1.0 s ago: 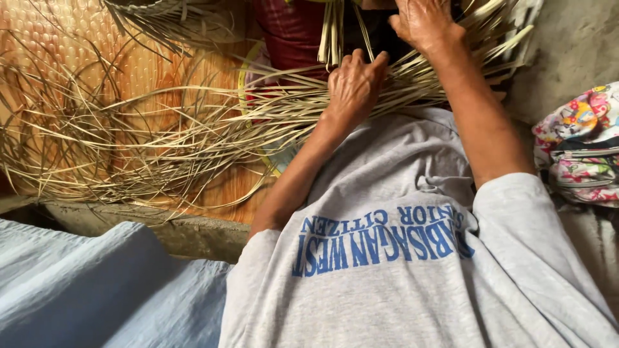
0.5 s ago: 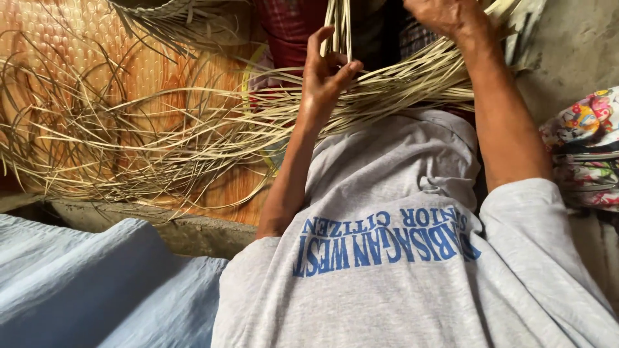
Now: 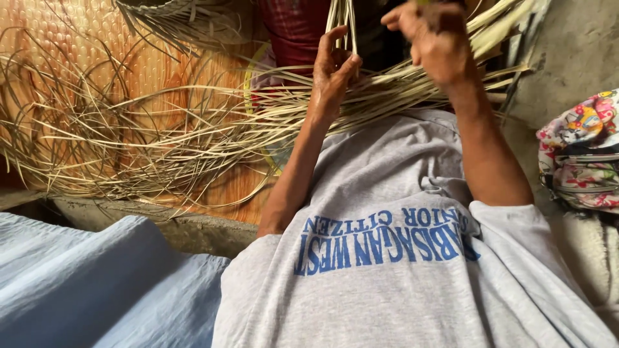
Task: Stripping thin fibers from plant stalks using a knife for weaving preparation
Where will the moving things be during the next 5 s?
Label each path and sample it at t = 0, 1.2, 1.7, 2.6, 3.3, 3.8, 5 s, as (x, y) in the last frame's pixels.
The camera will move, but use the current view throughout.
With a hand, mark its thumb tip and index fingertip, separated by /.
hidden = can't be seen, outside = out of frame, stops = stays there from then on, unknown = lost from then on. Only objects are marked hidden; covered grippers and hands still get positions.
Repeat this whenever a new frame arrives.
knife with yellow-green handle: (426, 12) (412, 37) (391, 41) (420, 34) (414, 39) (416, 35) (432, 32)
long thin dried plant strip: (352, 34) (378, 56) (366, 45) (380, 57) (374, 55) (375, 68) (387, 53)
left hand: (357, 60)/(344, 27) (215, 116)/(208, 100) (358, 175)/(277, 112) (291, 128)/(294, 129) (322, 149)/(320, 76) (328, 118)/(326, 127) (298, 116)/(283, 81)
right hand: (405, 12)/(390, 21) (381, 39)/(381, 40) (354, 59)/(356, 57) (386, 41)/(390, 42) (381, 43)/(376, 50) (390, 40)/(384, 48) (401, 35)/(396, 40)

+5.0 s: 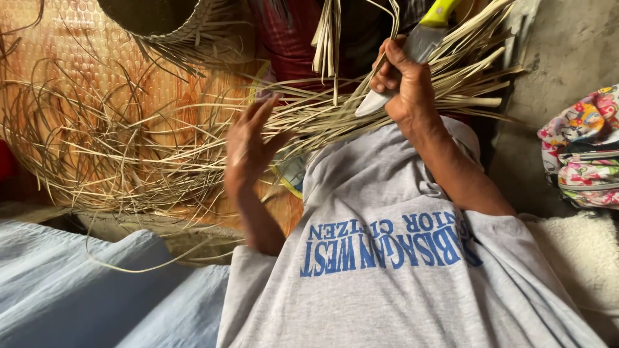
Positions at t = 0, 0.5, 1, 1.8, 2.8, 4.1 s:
knife with yellow-green handle: (422, 43) (431, 42) (545, 45) (496, 17) (524, 7) (418, 42)
long thin dried plant strip: (380, 64) (377, 76) (383, 46) (382, 37) (383, 31) (379, 44)
left hand: (295, 129)/(280, 96) (352, 119)/(347, 113) (297, 110)/(300, 112) (325, 76)/(319, 80) (317, 66)/(315, 65) (362, 60)/(359, 62)
right hand: (392, 47)/(387, 52) (399, 45)/(398, 48) (608, 18)/(577, 11) (462, 6)/(443, 17) outside/(481, 5) (375, 48)/(379, 45)

